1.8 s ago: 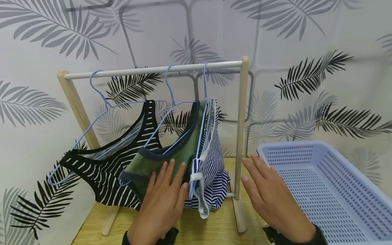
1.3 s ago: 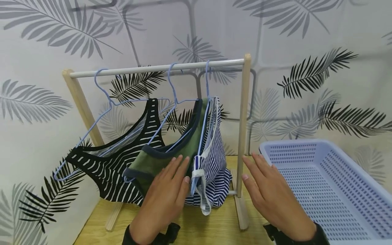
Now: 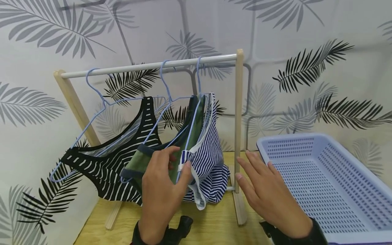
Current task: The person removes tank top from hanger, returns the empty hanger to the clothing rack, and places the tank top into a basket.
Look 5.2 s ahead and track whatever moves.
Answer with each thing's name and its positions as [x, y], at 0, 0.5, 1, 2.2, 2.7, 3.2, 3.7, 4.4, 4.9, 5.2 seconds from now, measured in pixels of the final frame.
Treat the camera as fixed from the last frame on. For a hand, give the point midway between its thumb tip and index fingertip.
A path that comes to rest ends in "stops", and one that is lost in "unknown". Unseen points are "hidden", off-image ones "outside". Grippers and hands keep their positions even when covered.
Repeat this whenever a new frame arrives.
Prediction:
navy and white striped tank top: [208, 160] [206, 160] [206, 161] [200, 162] [195, 172] [188, 182] [179, 189] [186, 198] [190, 202] [191, 200]
light blue wire hanger: [194, 124] [191, 118] [190, 118] [181, 114] [172, 122] [169, 135] [158, 146] [180, 165] [193, 174] [195, 178]
left hand: [186, 153] [180, 144] [184, 139] [170, 139] [157, 153] [147, 176] [130, 187] [135, 201] [143, 202] [144, 204]
right hand: [234, 163] [234, 164] [233, 164] [234, 164] [238, 162] [239, 161] [240, 158] [253, 147] [256, 154] [258, 155]

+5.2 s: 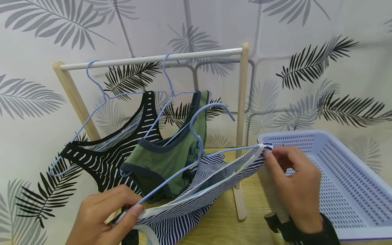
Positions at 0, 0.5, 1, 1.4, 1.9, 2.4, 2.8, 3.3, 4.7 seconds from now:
navy and white striped tank top: [195, 196] [195, 197] [197, 195] [198, 196] [199, 195] [199, 196] [199, 196] [199, 195] [203, 202]
light blue wire hanger: [199, 174] [199, 174] [200, 174] [198, 173] [197, 172] [194, 171] [192, 171] [188, 169] [206, 158]
left hand: [148, 199] [149, 198] [149, 198] [146, 198] [144, 199] [141, 198] [137, 198] [132, 197] [153, 185]
right hand: [262, 151] [269, 149] [273, 148] [277, 149] [280, 149] [282, 150] [284, 152] [286, 153] [256, 159]

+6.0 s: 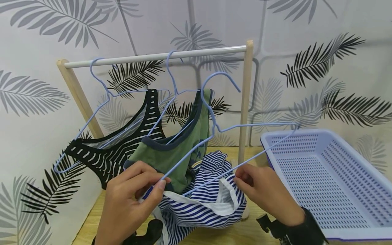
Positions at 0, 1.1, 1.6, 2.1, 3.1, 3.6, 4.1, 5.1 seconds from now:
light blue wire hanger: [219, 153] [219, 154] [220, 154] [222, 154] [233, 167] [237, 170] [242, 165] [256, 155]
left hand: [169, 178] [169, 178] [170, 178] [174, 178] [182, 186] [184, 186] [182, 181] [153, 169]
right hand: [233, 175] [228, 179] [237, 172] [261, 155] [262, 146] [262, 150] [272, 146] [287, 140]

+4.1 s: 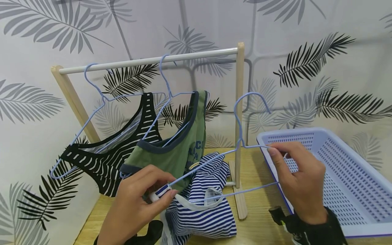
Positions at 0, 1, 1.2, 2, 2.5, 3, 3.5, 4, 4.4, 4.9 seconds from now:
light blue wire hanger: [236, 165] [251, 155] [254, 151] [255, 150] [253, 151] [247, 151] [237, 160] [237, 162] [236, 162] [216, 158]
left hand: [178, 183] [149, 171] [148, 172] [182, 178] [183, 182] [150, 166] [154, 163] [157, 179] [153, 183] [142, 178]
right hand: [265, 145] [280, 139] [283, 138] [285, 138] [281, 139] [275, 141] [264, 144] [267, 144] [265, 144] [264, 142]

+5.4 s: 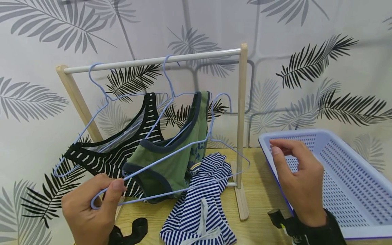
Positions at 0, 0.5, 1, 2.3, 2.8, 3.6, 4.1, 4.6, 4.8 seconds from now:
light blue wire hanger: [199, 159] [181, 146] [172, 128] [185, 107] [194, 108] [200, 121] [197, 125] [201, 126] [202, 125]
left hand: [127, 178] [112, 177] [111, 169] [135, 129] [154, 125] [162, 145] [166, 156] [180, 161] [182, 162]

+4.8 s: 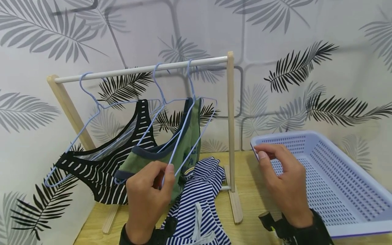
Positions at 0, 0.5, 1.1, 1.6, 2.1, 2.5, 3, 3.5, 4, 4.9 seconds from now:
navy and white striped tank top: [197, 205] [197, 205] [197, 205] [197, 205] [197, 205] [197, 205] [197, 206] [199, 206] [205, 208] [206, 208]
left hand: [174, 166] [161, 161] [136, 174] [154, 191] [204, 193] [210, 191] [197, 189] [198, 193] [207, 194] [206, 196]
right hand: [255, 148] [252, 148] [247, 150] [242, 152] [220, 166] [212, 173] [201, 185] [198, 193] [209, 197] [209, 192]

